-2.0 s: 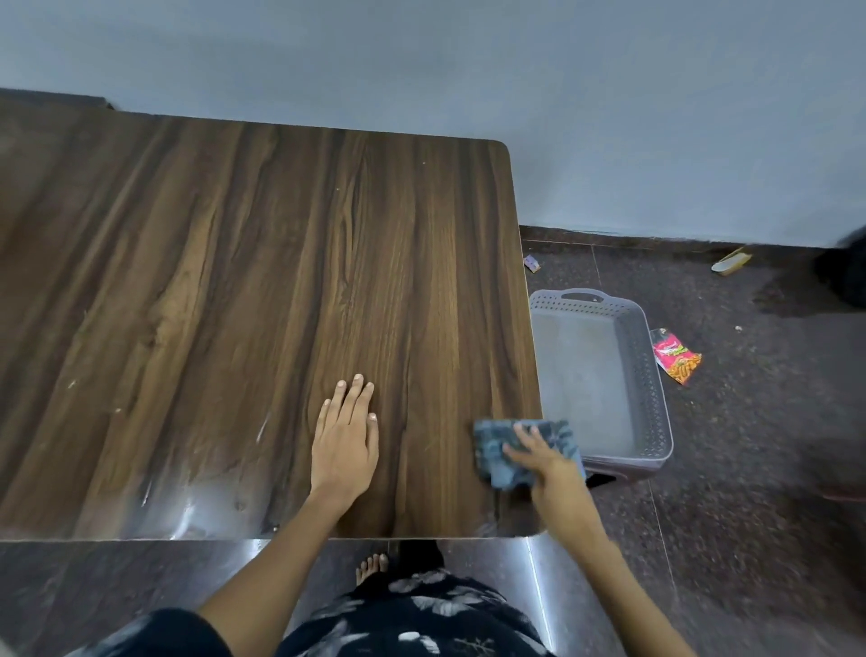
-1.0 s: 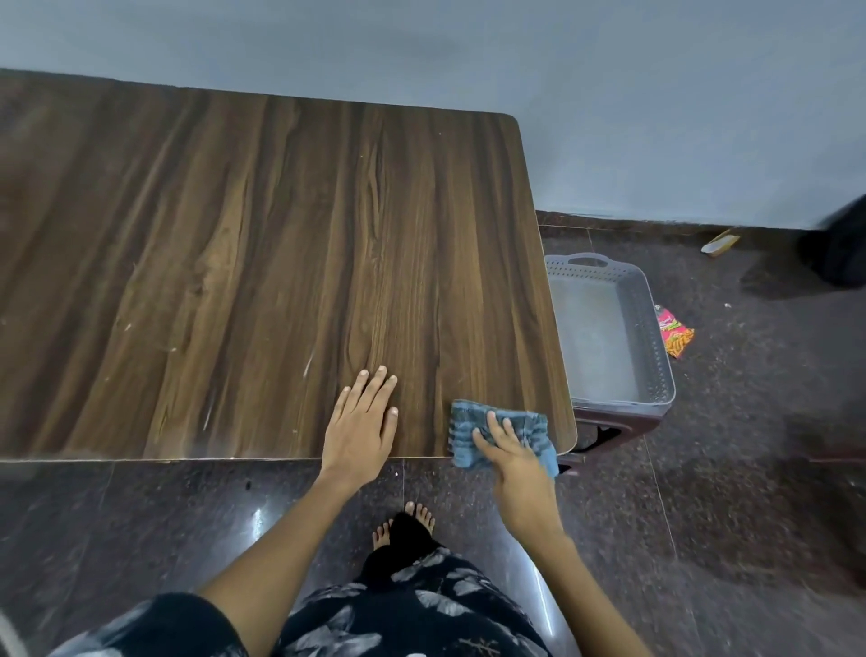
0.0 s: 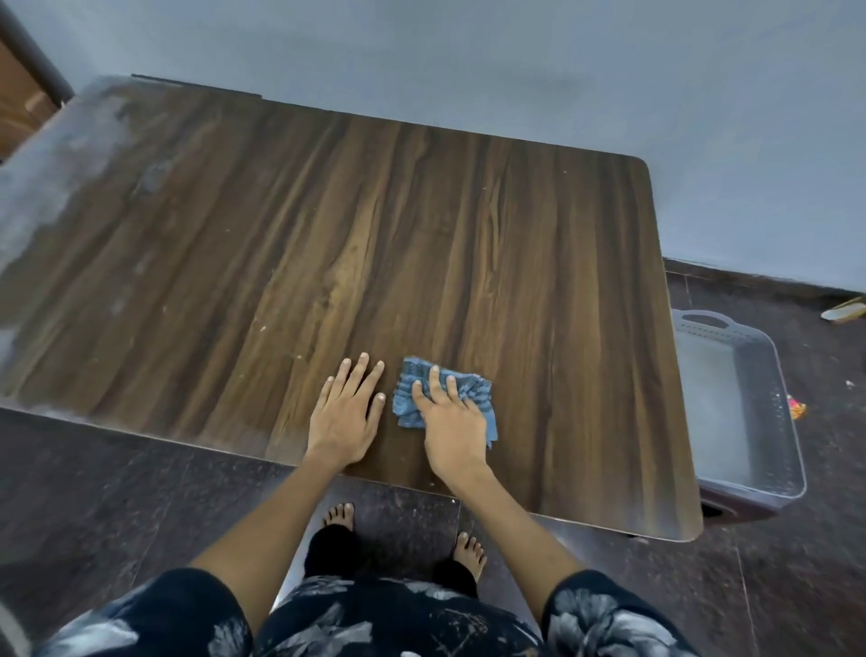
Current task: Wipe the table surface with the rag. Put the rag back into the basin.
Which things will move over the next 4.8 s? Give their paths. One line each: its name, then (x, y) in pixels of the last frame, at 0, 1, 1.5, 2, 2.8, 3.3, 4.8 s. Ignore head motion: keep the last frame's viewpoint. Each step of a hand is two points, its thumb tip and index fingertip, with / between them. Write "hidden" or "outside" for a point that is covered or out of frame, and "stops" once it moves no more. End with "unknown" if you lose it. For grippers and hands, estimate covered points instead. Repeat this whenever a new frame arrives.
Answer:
blue checked rag: (444, 398) (463, 402) (268, 376) (251, 294) (279, 221) (237, 240) outside
left hand: (382, 392)/(377, 359) (276, 350)/(287, 324) (209, 318)/(230, 296) (117, 289)/(147, 268) (183, 248)/(196, 232) (226, 227)/(230, 216) outside
right hand: (437, 409)/(419, 367) (449, 419)/(452, 373) (252, 417)/(231, 379) (242, 307)/(239, 268) (266, 232)/(276, 218) (237, 239)/(241, 224) outside

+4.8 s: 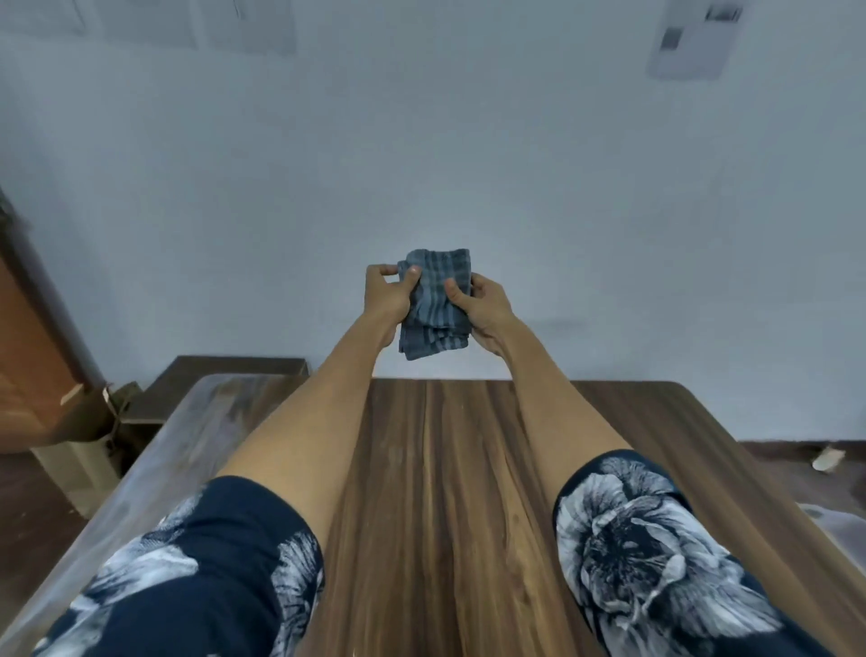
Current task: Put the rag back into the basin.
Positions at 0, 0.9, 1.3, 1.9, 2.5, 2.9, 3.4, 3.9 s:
blue checked rag: (436, 302) (438, 130) (421, 190) (508, 305) (850, 442) outside outside outside
left hand: (417, 264)/(401, 270) (452, 72)/(444, 93) (423, 158)/(404, 170) (509, 282)/(482, 287) (845, 408)/(815, 402) outside outside outside
right hand: (442, 285)/(442, 285) (444, 92)/(452, 94) (431, 165)/(440, 163) (520, 289)/(528, 283) outside outside outside outside

